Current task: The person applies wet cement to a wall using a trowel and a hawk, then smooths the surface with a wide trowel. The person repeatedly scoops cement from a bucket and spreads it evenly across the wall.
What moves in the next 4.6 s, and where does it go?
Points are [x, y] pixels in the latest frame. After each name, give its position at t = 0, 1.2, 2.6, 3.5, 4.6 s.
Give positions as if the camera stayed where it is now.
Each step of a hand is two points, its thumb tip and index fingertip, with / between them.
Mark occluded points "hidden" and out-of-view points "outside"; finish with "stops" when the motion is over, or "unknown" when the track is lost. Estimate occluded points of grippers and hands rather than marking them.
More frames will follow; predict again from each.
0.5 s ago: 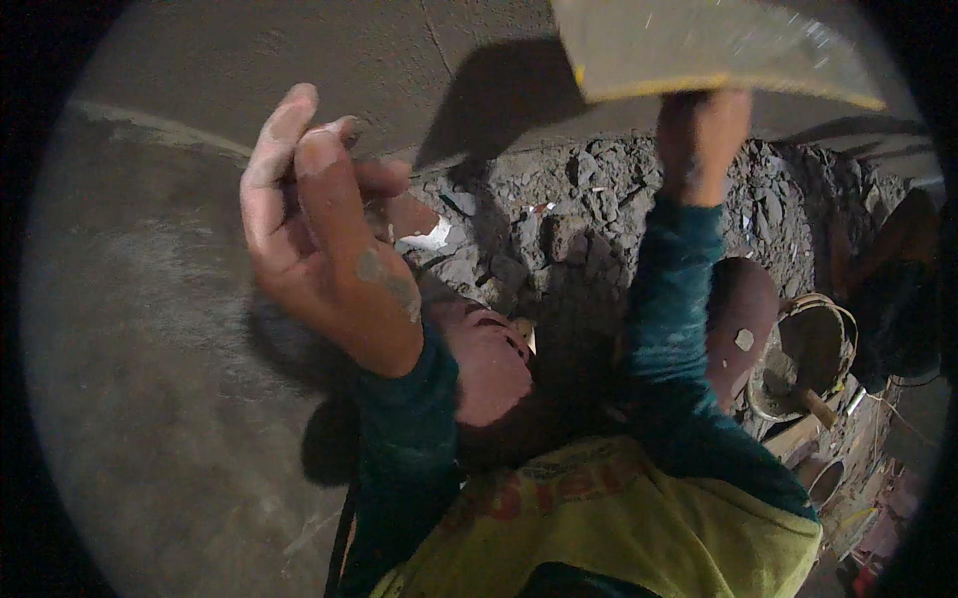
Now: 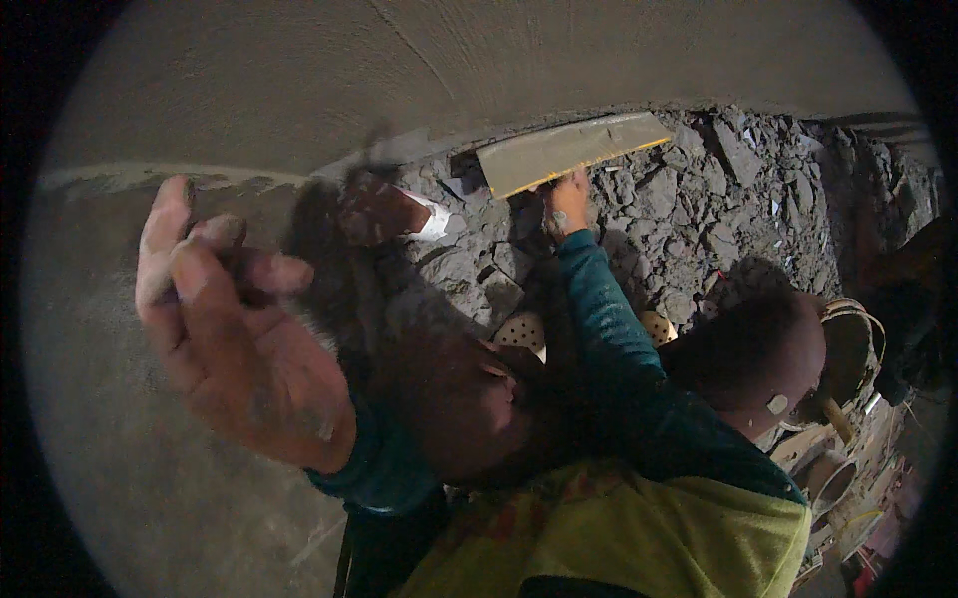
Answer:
wide yellow plastering trowel: [572, 154] [711, 110] [647, 76] [356, 89] [250, 73]
left hand: [176, 273]/[164, 207] [186, 265]/[182, 196] [165, 356]/[147, 250] [145, 373]/[127, 285] [181, 240]/[175, 216]
right hand: [560, 166]/[555, 159] [728, 107]/[723, 94] [624, 109]/[624, 104] [374, 144]/[385, 125] [272, 153]/[285, 125]

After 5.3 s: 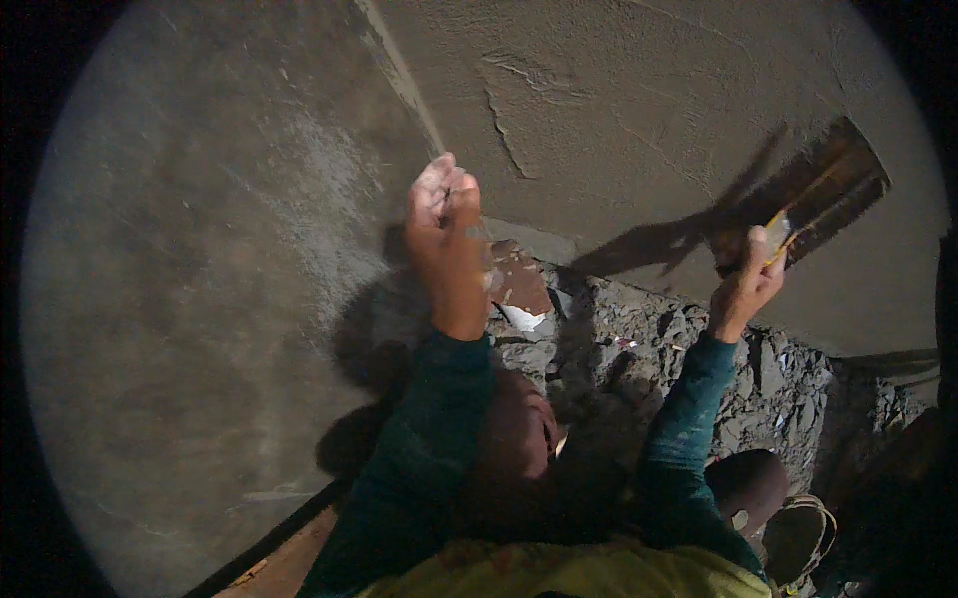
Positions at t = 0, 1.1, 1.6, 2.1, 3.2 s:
wide yellow plastering trowel: [798, 202] [667, 136] [872, 276] [852, 111] [799, 342]
left hand: [462, 179]/[449, 161] [496, 184]/[475, 162] [569, 185]/[547, 162] [571, 189]/[556, 164] [804, 359]/[792, 373]
right hand: [756, 230]/[751, 222] [639, 188]/[646, 182] [856, 289]/[850, 280] [838, 167]/[831, 172] [775, 398]/[789, 383]

